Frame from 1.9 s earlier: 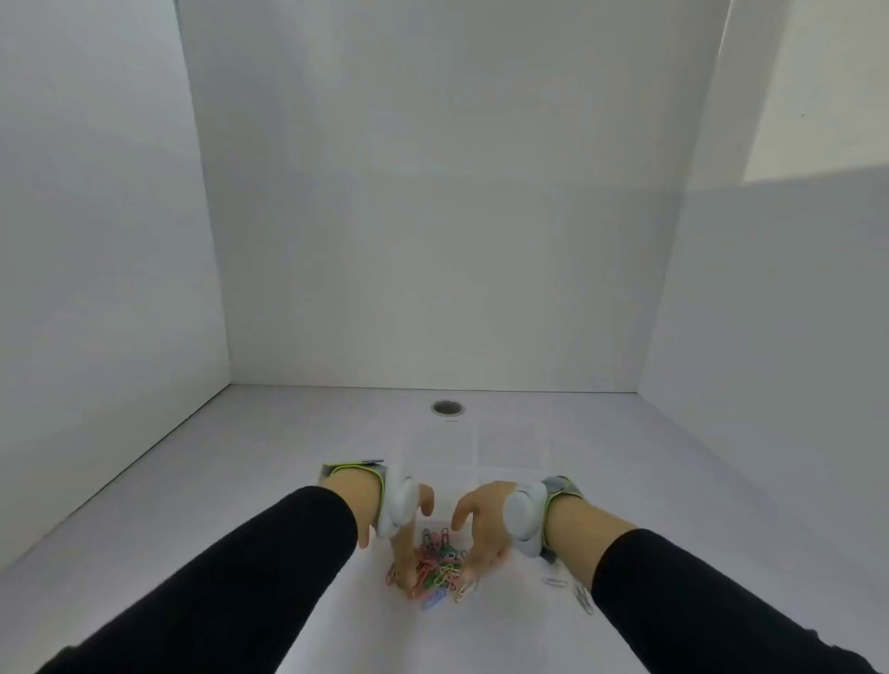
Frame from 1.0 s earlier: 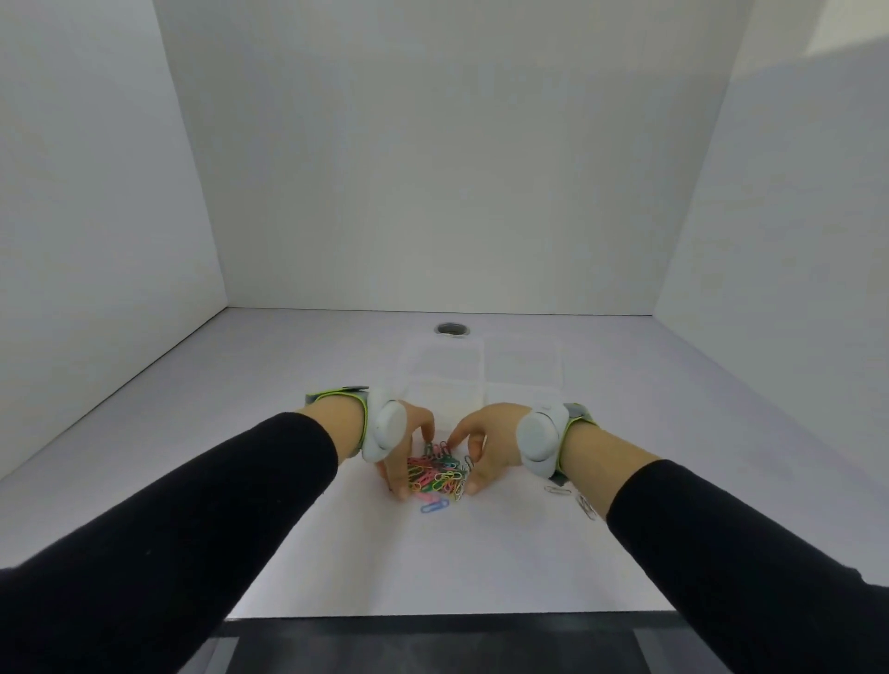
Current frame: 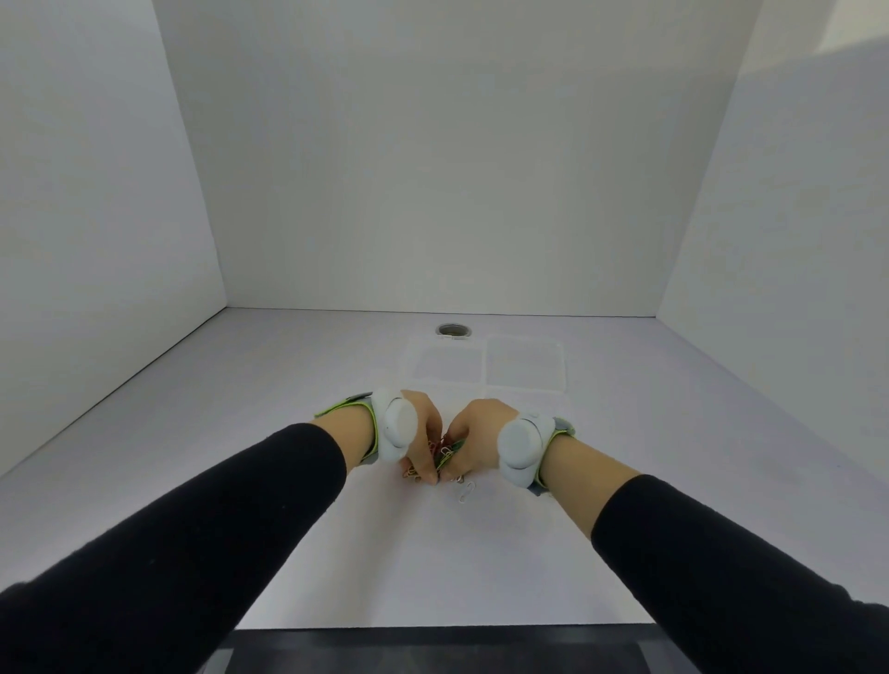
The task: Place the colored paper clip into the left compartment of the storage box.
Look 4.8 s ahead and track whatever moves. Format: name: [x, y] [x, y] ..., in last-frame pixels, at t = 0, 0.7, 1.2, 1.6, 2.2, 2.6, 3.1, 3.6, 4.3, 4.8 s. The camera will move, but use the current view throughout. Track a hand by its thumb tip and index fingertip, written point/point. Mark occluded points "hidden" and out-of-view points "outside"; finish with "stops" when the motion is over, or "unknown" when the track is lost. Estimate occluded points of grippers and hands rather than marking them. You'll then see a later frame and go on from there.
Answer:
bunch of colored paper clips: [443, 454] [449, 373] [443, 406] stops
left hand: [433, 480]/[430, 458] [435, 379]/[433, 377] [435, 387]/[439, 376] [449, 450]/[435, 434] [439, 468]/[441, 460] [438, 461]/[438, 460] [437, 462]/[444, 456] [439, 372]/[445, 367] [450, 465]/[445, 455] [452, 391]/[451, 394]
right hand: [439, 473]/[444, 458] [445, 388]/[452, 387] [449, 386]/[439, 375] [446, 450]/[445, 422] [449, 472]/[463, 459] [449, 465]/[457, 461] [456, 465]/[461, 462] [457, 378]/[462, 386] [499, 388]/[476, 371] [510, 405]/[491, 374]

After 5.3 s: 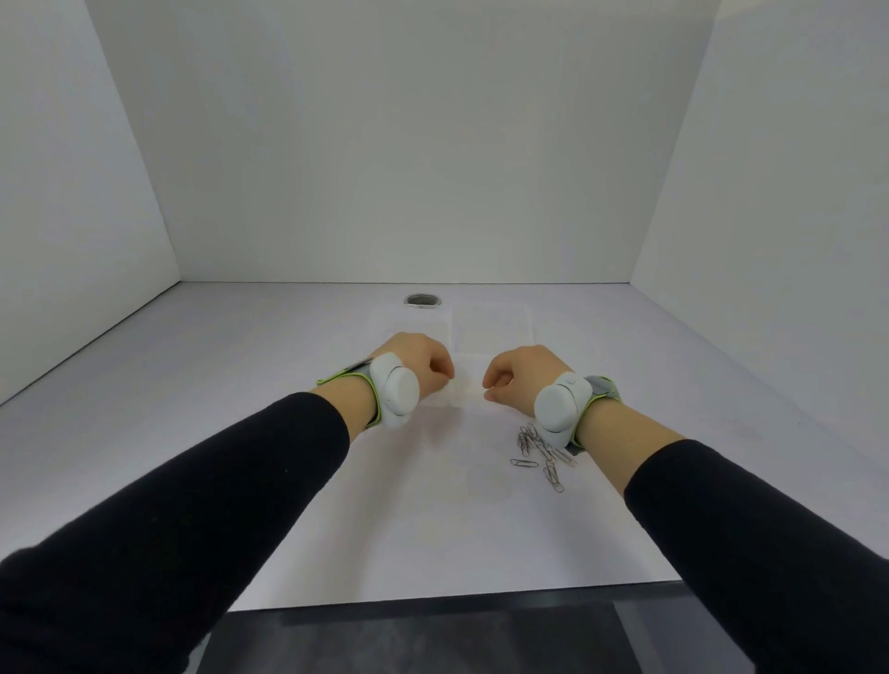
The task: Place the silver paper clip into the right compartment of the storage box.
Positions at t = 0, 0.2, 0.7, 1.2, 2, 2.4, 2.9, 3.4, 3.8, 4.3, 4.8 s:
bunch of silver paper clips: [540, 453] [540, 453] [542, 448] [543, 443] [537, 417] [516, 361] hidden hidden hidden hidden [499, 384]
left hand: [439, 373]/[450, 375] [482, 384]/[492, 384] [529, 453]/[519, 405] [535, 466]/[535, 434] [525, 414]/[535, 411] [506, 355]/[513, 352] [534, 395]/[542, 391] [531, 421]/[532, 414] [531, 400]/[527, 397] [546, 413]/[555, 418] [576, 463]/[572, 460]
right hand: [486, 390]/[484, 385] [506, 388]/[502, 377] [539, 454]/[538, 408] [545, 468]/[544, 429] [549, 424]/[549, 428] [524, 360]/[517, 364] [559, 354]/[545, 348] [549, 376]/[533, 374] [553, 375]/[536, 375] [570, 376]/[545, 371] [572, 376]/[544, 371]

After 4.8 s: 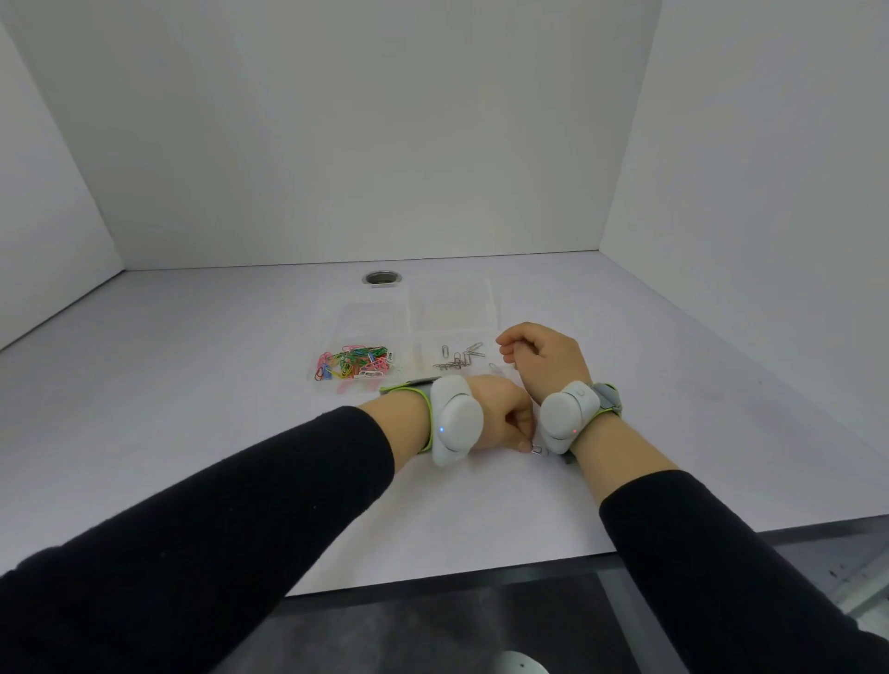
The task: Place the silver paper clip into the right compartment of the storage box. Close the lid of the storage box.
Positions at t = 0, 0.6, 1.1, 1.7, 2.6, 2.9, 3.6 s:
clear plastic storage box lid: [410, 307] [410, 307] [412, 307] [408, 329] [412, 354] stops
left hand: [528, 436]/[526, 433] [415, 315]/[421, 313] [333, 310]/[315, 297] [324, 300]/[327, 307] [381, 343]/[384, 315] [381, 341]/[383, 314] [370, 315]/[367, 342]
right hand: [526, 346]/[497, 343] [514, 340]/[492, 341] [488, 330]/[498, 299] [497, 294]/[480, 315] [437, 340]/[431, 317] [437, 340]/[432, 317] [441, 327]/[440, 323]

